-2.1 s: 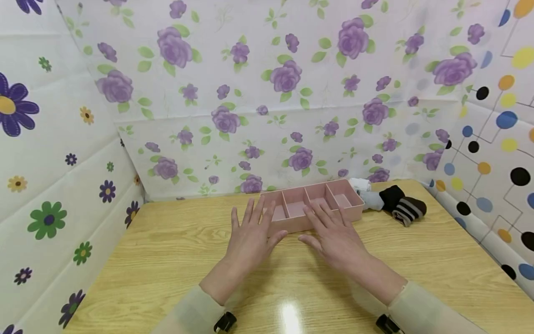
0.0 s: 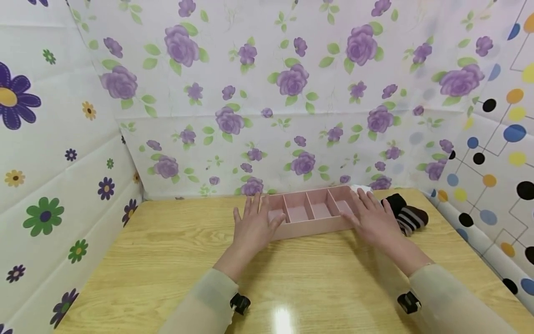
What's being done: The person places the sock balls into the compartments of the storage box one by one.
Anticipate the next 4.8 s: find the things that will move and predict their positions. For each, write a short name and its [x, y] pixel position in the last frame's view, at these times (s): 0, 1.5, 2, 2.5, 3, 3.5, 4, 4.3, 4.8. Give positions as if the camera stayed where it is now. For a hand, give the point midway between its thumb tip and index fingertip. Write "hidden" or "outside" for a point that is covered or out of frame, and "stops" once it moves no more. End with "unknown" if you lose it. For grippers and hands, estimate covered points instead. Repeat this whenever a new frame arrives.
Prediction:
pink four-compartment storage box: [310, 211] [309, 212] [306, 214] [302, 216] [299, 218] [294, 220] [289, 222] stops
right hand: [341, 201] [344, 206] [343, 209] [340, 213] [335, 216] [331, 219] [328, 221] [333, 216] [353, 205]

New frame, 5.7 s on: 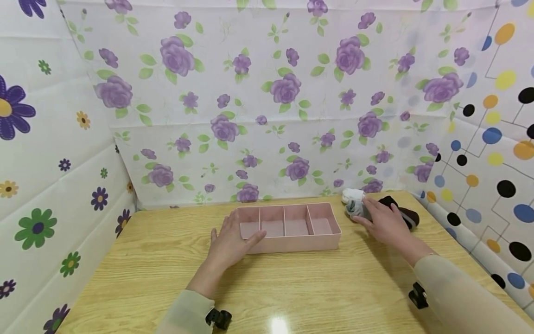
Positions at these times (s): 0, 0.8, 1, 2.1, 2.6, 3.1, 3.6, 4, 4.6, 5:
light gray sock ball: [356, 209] [354, 212] [353, 213] [352, 218] [352, 218] [352, 218] [352, 218] [353, 217] [352, 208] [344, 207]
right hand: [353, 207] [348, 211] [347, 213] [345, 214] [345, 214] [347, 214] [347, 215] [348, 213] [347, 205] [339, 204]

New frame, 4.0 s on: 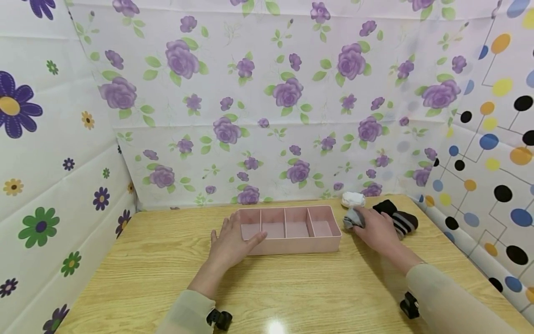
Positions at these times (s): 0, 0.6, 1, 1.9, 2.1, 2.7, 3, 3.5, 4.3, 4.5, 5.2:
light gray sock ball: [354, 219] [353, 210] [346, 208] [327, 214] [326, 216] [324, 218] [322, 218] [322, 219] [323, 227] stops
right hand: [348, 215] [348, 207] [340, 206] [322, 211] [321, 212] [319, 214] [318, 214] [317, 214] [321, 208] [325, 204] [339, 195]

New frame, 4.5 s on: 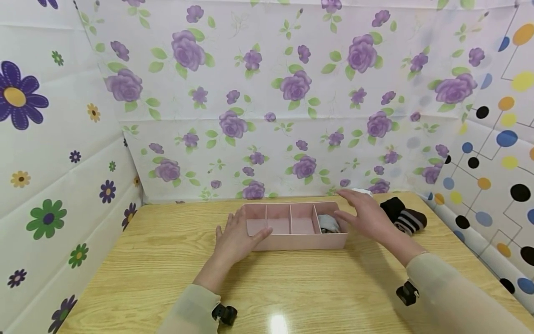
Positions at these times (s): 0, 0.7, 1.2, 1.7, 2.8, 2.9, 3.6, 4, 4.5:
white sock ball: [364, 192] [364, 192] [364, 192] [358, 197] [356, 196] [356, 196] [354, 197] [351, 201] [352, 203]
right hand: [332, 201] [346, 192] [349, 193] [351, 194] [350, 196] [350, 197] stops

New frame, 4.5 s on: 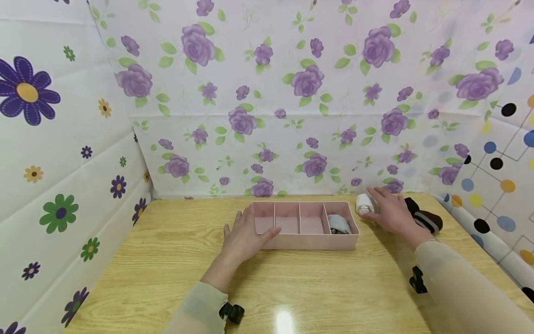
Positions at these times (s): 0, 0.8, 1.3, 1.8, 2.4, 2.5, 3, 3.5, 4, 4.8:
white sock ball: [365, 204] [364, 205] [367, 200] [361, 200] [340, 203] [336, 205] [322, 210] [316, 214] [313, 217] [314, 226]
right hand: [359, 200] [356, 201] [357, 196] [352, 196] [332, 200] [329, 201] [315, 206] [309, 209] [306, 210] [322, 205]

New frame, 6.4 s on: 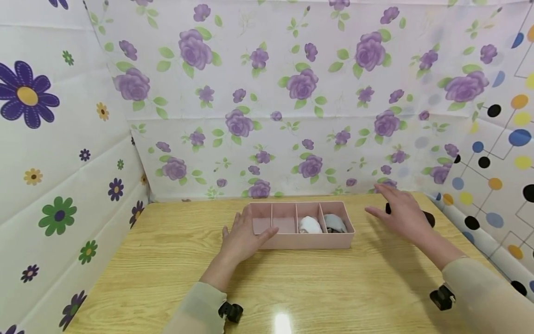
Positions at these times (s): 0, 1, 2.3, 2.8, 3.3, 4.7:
black sock ball: [390, 209] [390, 209] [397, 208] [396, 208] [396, 209] [374, 194]
right hand: [364, 195] [389, 195] [390, 203] [390, 205] [390, 206] [366, 190]

